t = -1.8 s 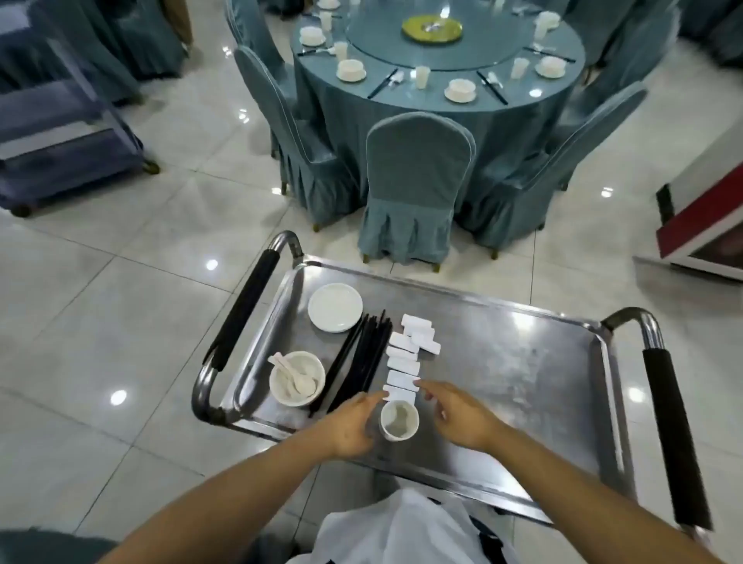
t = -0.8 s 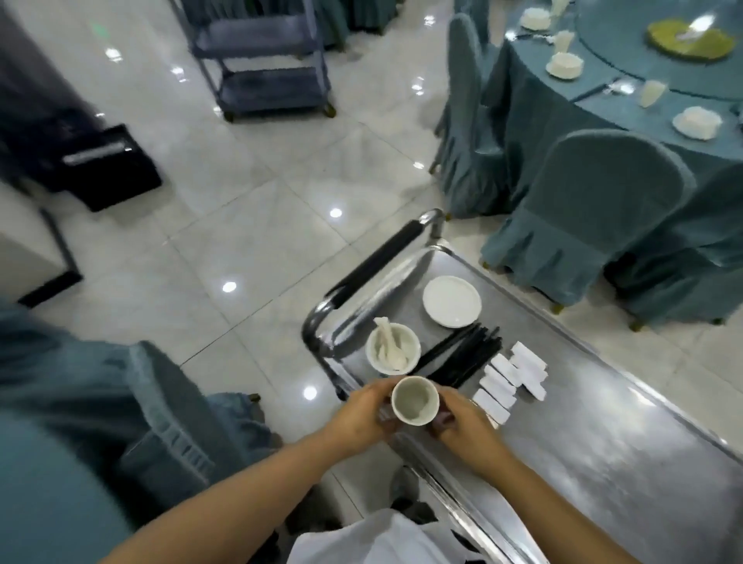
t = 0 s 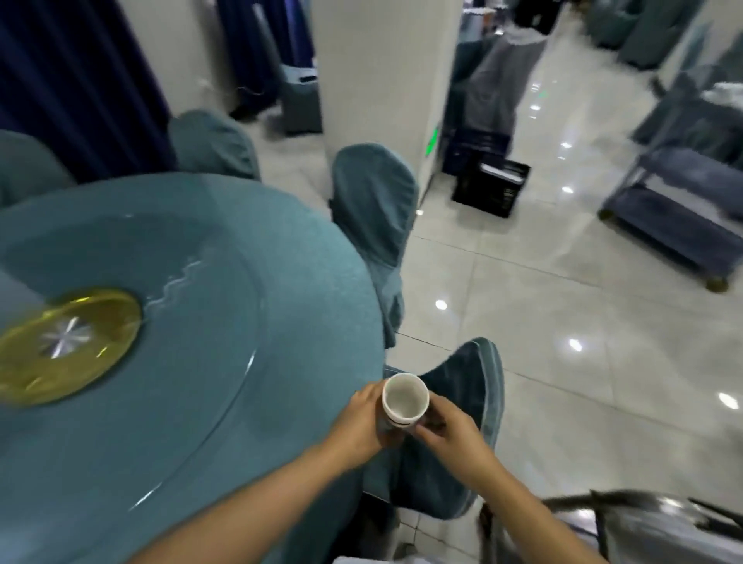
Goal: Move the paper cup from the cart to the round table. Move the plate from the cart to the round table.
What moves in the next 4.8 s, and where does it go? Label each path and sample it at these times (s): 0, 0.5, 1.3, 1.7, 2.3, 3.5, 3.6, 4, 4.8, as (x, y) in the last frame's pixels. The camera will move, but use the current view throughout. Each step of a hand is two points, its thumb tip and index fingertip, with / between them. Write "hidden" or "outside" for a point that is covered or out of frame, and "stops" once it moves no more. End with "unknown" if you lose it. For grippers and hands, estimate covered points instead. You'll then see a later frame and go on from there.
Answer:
stack of white cups: (405, 401) (250, 423) (56, 471) (56, 499) stops
left hand: (409, 430)/(399, 385) (277, 445)/(243, 419) (88, 480)/(50, 474) (89, 507)/(47, 507) (199, 506)/(177, 507) outside outside outside outside
right hand: (409, 430)/(408, 394) (277, 439)/(260, 415) (214, 444)/(206, 453) (224, 441)/(209, 455) (307, 440)/(296, 441) outside outside outside outside

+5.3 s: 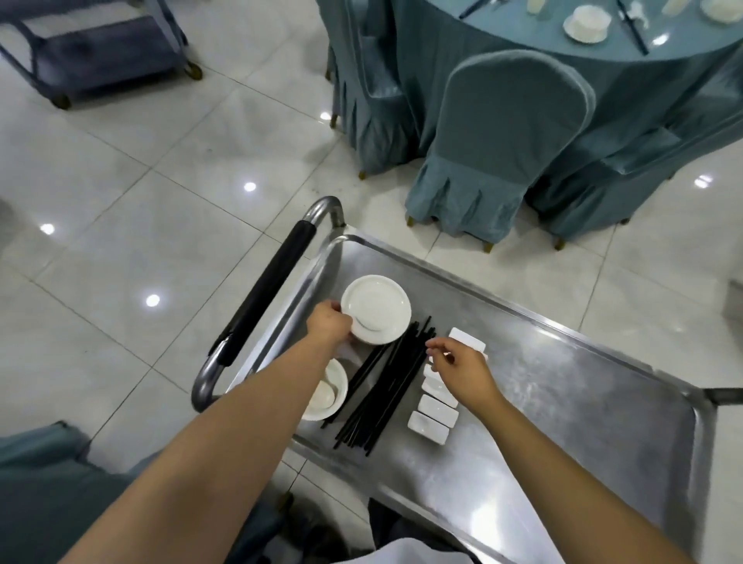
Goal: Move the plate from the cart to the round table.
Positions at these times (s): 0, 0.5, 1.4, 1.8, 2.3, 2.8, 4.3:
white plate: (375, 309) (232, 388) outside outside outside outside outside
left hand: (348, 323)/(347, 309) (178, 412)/(178, 394) outside outside outside outside outside
right hand: (432, 352)/(423, 348) (287, 365)/(284, 372) outside outside outside outside outside

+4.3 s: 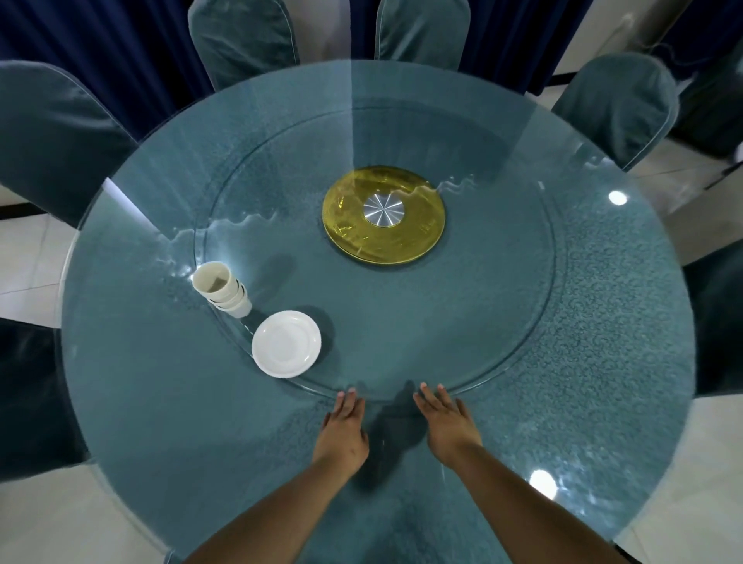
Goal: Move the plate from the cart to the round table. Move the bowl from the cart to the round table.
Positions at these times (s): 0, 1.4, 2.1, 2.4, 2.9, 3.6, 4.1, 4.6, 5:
left hand: (356, 428)/(357, 392) outside outside outside outside outside outside outside outside
right hand: (441, 427)/(419, 387) outside unknown

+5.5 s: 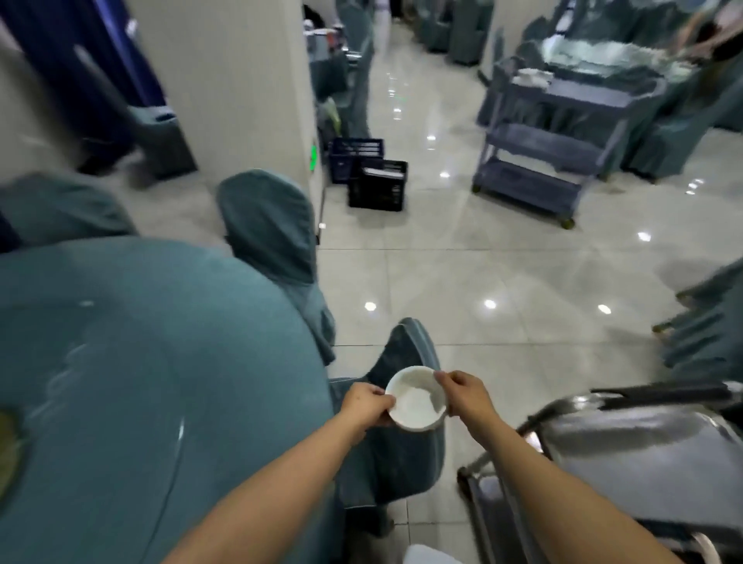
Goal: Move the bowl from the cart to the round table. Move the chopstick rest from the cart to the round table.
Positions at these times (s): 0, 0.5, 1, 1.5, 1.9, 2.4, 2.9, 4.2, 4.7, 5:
white bowl: (416, 398) (261, 415) (102, 556) outside outside outside outside hidden hidden hidden
left hand: (393, 403)/(394, 403) (237, 430)/(239, 428) outside outside outside outside (313, 412)/(314, 409) (687, 494)/(689, 501) outside outside
right hand: (436, 373)/(436, 389) (280, 387)/(283, 398) (137, 508)/(133, 518) outside outside (175, 501)/(154, 514) (394, 381)/(389, 389) outside outside outside

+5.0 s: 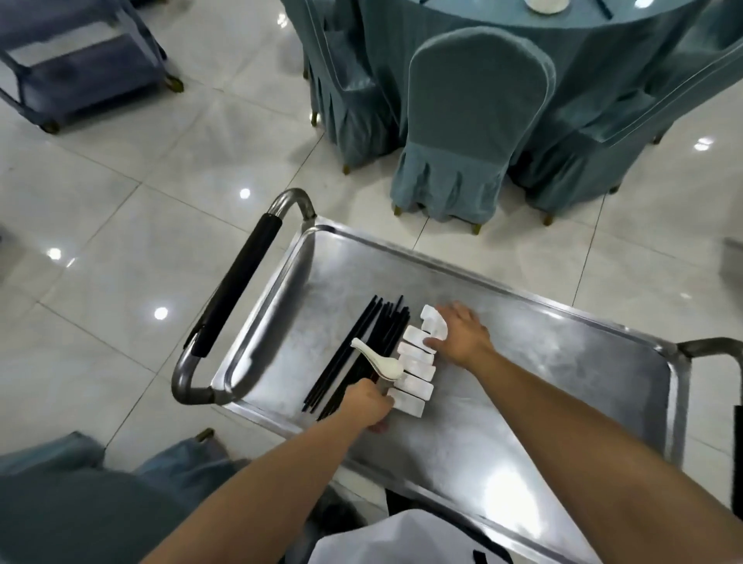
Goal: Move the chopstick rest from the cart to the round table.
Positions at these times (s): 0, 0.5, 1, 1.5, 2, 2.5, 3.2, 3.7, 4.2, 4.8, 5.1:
bunch of white chopstick rests: (417, 359) (418, 363) (441, 380) (473, 386) (480, 377) (486, 371) (483, 362) (474, 374) (466, 397) (411, 388) (391, 377)
left hand: (388, 401)/(382, 408) (408, 391)/(400, 397) (425, 393)/(418, 402) (457, 399)/(446, 403) (477, 391)/(436, 366) (463, 376)/(444, 365) (487, 377)/(455, 359) (463, 391)/(447, 366) (451, 407)/(444, 387) (395, 420)/(393, 403) (371, 406)/(362, 389)
right hand: (426, 341)/(437, 307) (410, 360)/(417, 325) (442, 369)/(451, 350) (484, 403)/(507, 371) (494, 409)/(511, 393) (531, 385)/(534, 369) (499, 372)/(517, 356) (509, 394)/(515, 383) (487, 426)/(504, 421) (438, 414)/(469, 407) (417, 399)/(439, 381)

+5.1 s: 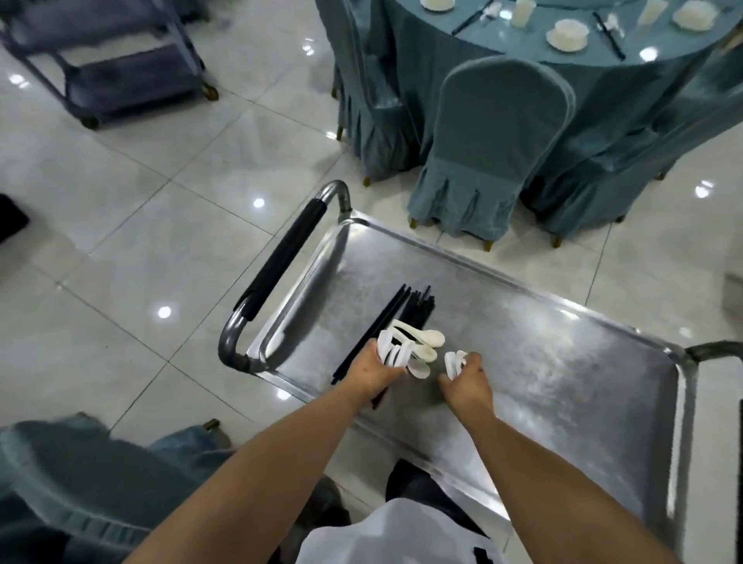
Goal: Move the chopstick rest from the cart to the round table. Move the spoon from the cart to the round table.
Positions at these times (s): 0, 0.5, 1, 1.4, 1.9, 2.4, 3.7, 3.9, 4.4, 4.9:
bunch of white chopstick rests: (418, 356) (243, 351) outside outside outside outside outside outside outside outside
left hand: (404, 373)/(397, 356) (245, 374)/(223, 355) outside outside outside outside outside outside outside outside
right hand: (443, 377)/(463, 362) (270, 365)/(274, 334) outside outside outside outside outside outside outside outside

